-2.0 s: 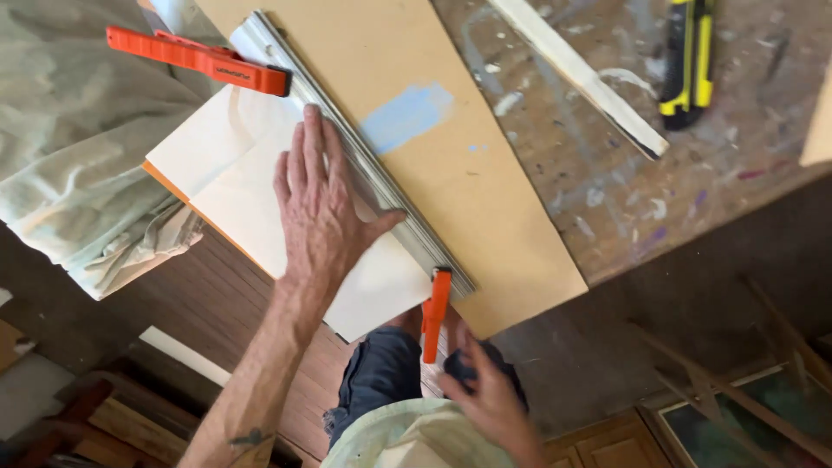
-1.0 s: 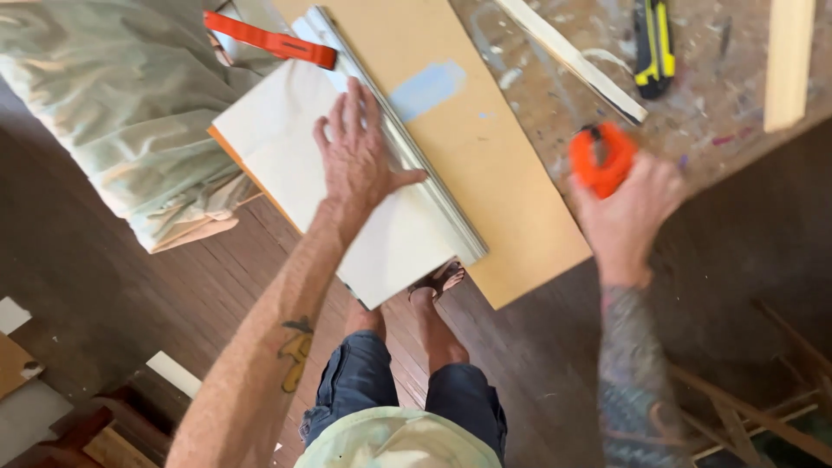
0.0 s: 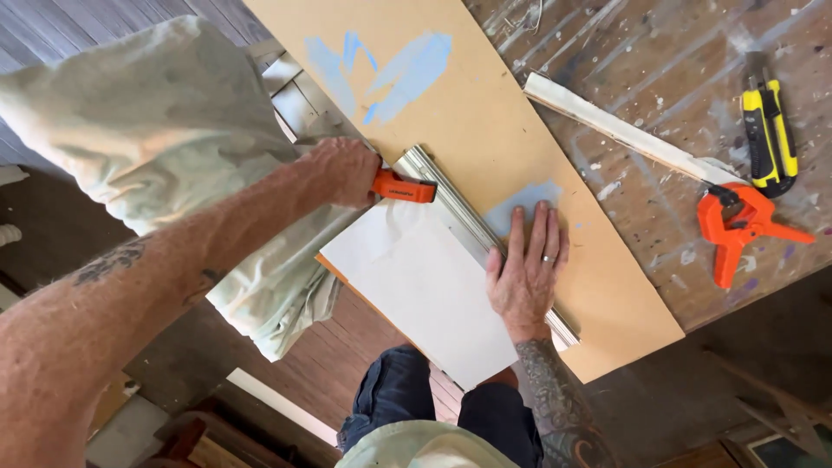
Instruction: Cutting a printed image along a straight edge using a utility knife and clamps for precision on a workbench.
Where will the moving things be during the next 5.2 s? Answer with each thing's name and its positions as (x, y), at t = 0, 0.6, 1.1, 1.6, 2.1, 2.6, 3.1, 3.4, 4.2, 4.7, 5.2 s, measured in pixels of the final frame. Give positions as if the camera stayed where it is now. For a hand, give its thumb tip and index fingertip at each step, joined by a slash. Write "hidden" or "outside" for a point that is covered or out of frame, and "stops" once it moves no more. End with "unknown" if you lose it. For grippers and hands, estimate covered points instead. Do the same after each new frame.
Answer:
orange spring clamp: (394, 186) (318, 163) (469, 25) (460, 72) (460, 72) (460, 72) (460, 72) (460, 72) (460, 72) (460, 72) hidden
metal straightedge ruler: (484, 243) (484, 243) (484, 243) (484, 242) (557, 215) (642, 382) stops
colorful picture of a man in a hat: (358, 296) (358, 296) (358, 296) (351, 290) (347, 285) (354, 283) (357, 313) (384, 307) (355, 417) (348, 416) (370, 406)
white paper sheets: (422, 283) (422, 283) (422, 283) (427, 281) (437, 272) (449, 282) (458, 294) (529, 246) (594, 259) stops
left hand: (372, 196)/(358, 181) (303, 188)/(296, 174) (440, 44)/(433, 7) (383, 307)/(353, 296) (362, 294)/(384, 286) (374, 290)/(397, 300) (354, 292)/(373, 311) (333, 299)/(354, 308) (217, 446)/(281, 384) (200, 463)/(261, 379) (255, 389)/(306, 352)
right hand: (489, 252)/(515, 207) (493, 251)/(518, 209) (499, 250)/(523, 211) (493, 249)/(505, 242) (577, 234)/(585, 232) (578, 278)/(581, 264) (536, 300)/(561, 255) (607, 277)/(621, 247) (504, 400)/(486, 354) (506, 372)/(489, 360) (462, 425)/(449, 418)

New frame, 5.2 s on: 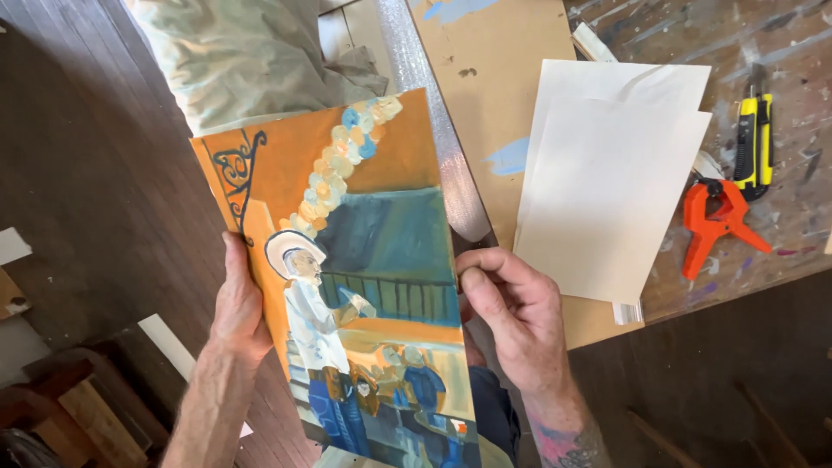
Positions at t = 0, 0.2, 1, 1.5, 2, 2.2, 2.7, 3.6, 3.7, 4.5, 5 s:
colorful picture of a man in a hat: (358, 273) (358, 283) (357, 301) (353, 305) (350, 301) (347, 308) (346, 303) (343, 308) (343, 307) (331, 298) (328, 295)
left hand: (227, 236)/(289, 231) (232, 243)/(293, 231) (237, 255)/(291, 241) (229, 256)/(285, 241) (211, 260)/(260, 247) (209, 259)/(253, 246) (209, 260)/(255, 247) (210, 261)/(252, 253) (208, 263)/(251, 252) (182, 269)/(224, 257) (171, 271)/(207, 261)
right hand: (470, 277)/(453, 277) (463, 287)/(452, 278) (471, 298)/(453, 286) (471, 291)/(461, 269) (471, 287)/(461, 273) (475, 288)/(463, 283) (471, 294)/(456, 279) (468, 296)/(457, 288) (468, 296)/(459, 286) (470, 290)/(458, 287) (469, 287)/(461, 286)

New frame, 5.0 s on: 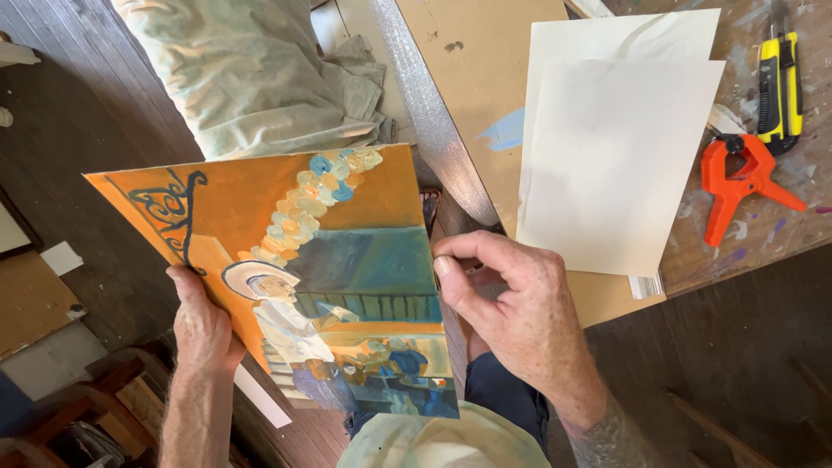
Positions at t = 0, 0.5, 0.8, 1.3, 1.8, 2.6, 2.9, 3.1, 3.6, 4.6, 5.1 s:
colorful picture of a man in a hat: (316, 282) (316, 285) (316, 285) (322, 290) (325, 291) (320, 296) (323, 290) (325, 291) (371, 339) (424, 386) (400, 391)
left hand: (170, 268)/(211, 257) (180, 265)/(225, 256) (178, 265)/(225, 257) (190, 265)/(235, 257) (202, 262)/(248, 245) (195, 261)/(236, 255) (198, 258)/(242, 251) (204, 259)/(244, 256) (292, 282)/(345, 271) (415, 248)/(429, 286) (406, 237)/(396, 275)
right hand: (443, 265)/(435, 265) (440, 277)/(431, 273) (438, 272)/(432, 270) (434, 271)/(425, 273) (430, 279)/(420, 272) (422, 277)/(414, 277) (425, 275)/(415, 265) (422, 276)/(415, 272) (424, 338)/(422, 324) (489, 330)/(487, 298) unknown

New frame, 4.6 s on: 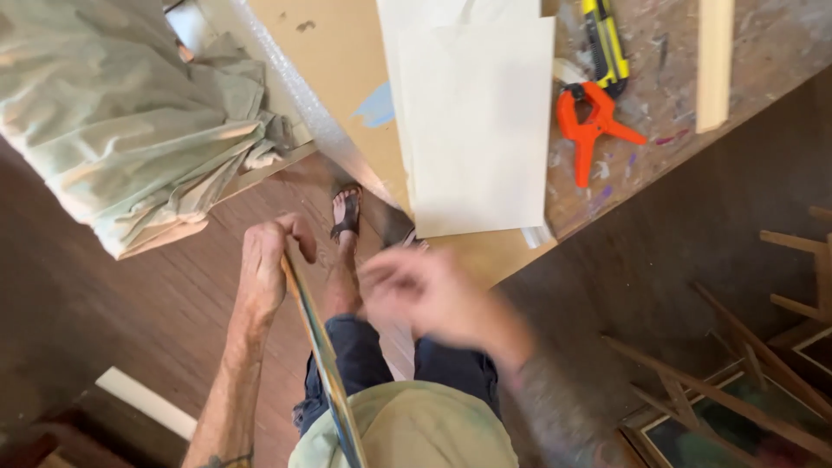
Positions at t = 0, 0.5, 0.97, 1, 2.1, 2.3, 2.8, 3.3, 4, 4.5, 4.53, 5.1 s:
colorful picture of a man in a hat: (322, 358) (306, 371) (290, 369) (286, 367) (242, 443) (247, 445) (250, 448) (254, 451) (235, 461) stops
yellow and black utility knife: (603, 39) hidden hidden hidden (330, 417) (325, 408) (326, 404) (325, 407) (324, 447) (347, 382) (344, 394) (319, 439)
left hand: (286, 221)/(315, 259) (286, 215)/(285, 256) (252, 192)/(263, 236) (250, 190)/(263, 235) (214, 269)/(217, 307) (236, 268)/(245, 314) (235, 275)/(246, 320) (242, 277)/(254, 324) (227, 285)/(215, 326) (221, 287)/(220, 329) (221, 288)/(218, 328) (219, 285)/(231, 333)

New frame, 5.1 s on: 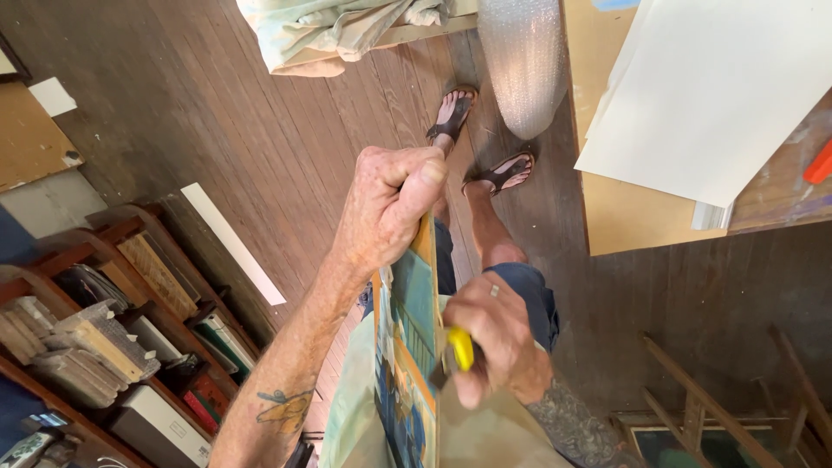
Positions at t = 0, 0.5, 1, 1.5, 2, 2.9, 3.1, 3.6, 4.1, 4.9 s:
colorful picture of a man in a hat: (406, 348) (409, 348) (414, 353) (422, 352) (423, 351) (431, 353) (431, 354) (435, 351) (430, 314) (452, 295)
yellow and black utility knife: (456, 350) (460, 306) (525, 221) (473, 309) (475, 303) (489, 285) (503, 287) (532, 263) (524, 252) (516, 183)
left hand: (439, 156)/(421, 214) (448, 162)/(431, 218) (454, 171)/(435, 224) (463, 170)/(443, 222) (457, 175)/(441, 225) (469, 177)/(448, 226) (467, 178)/(448, 225) (474, 173)/(453, 220) (447, 133)/(420, 186) (462, 99)/(405, 153)
right hand: (462, 388)/(451, 329) (451, 327)/(446, 274) (508, 239)/(508, 212) (464, 338)/(459, 285) (454, 336)/(467, 278) (474, 319)/(480, 264) (487, 324)/(485, 271) (480, 287)/(480, 238) (469, 253)/(466, 248) (475, 200)/(472, 185)

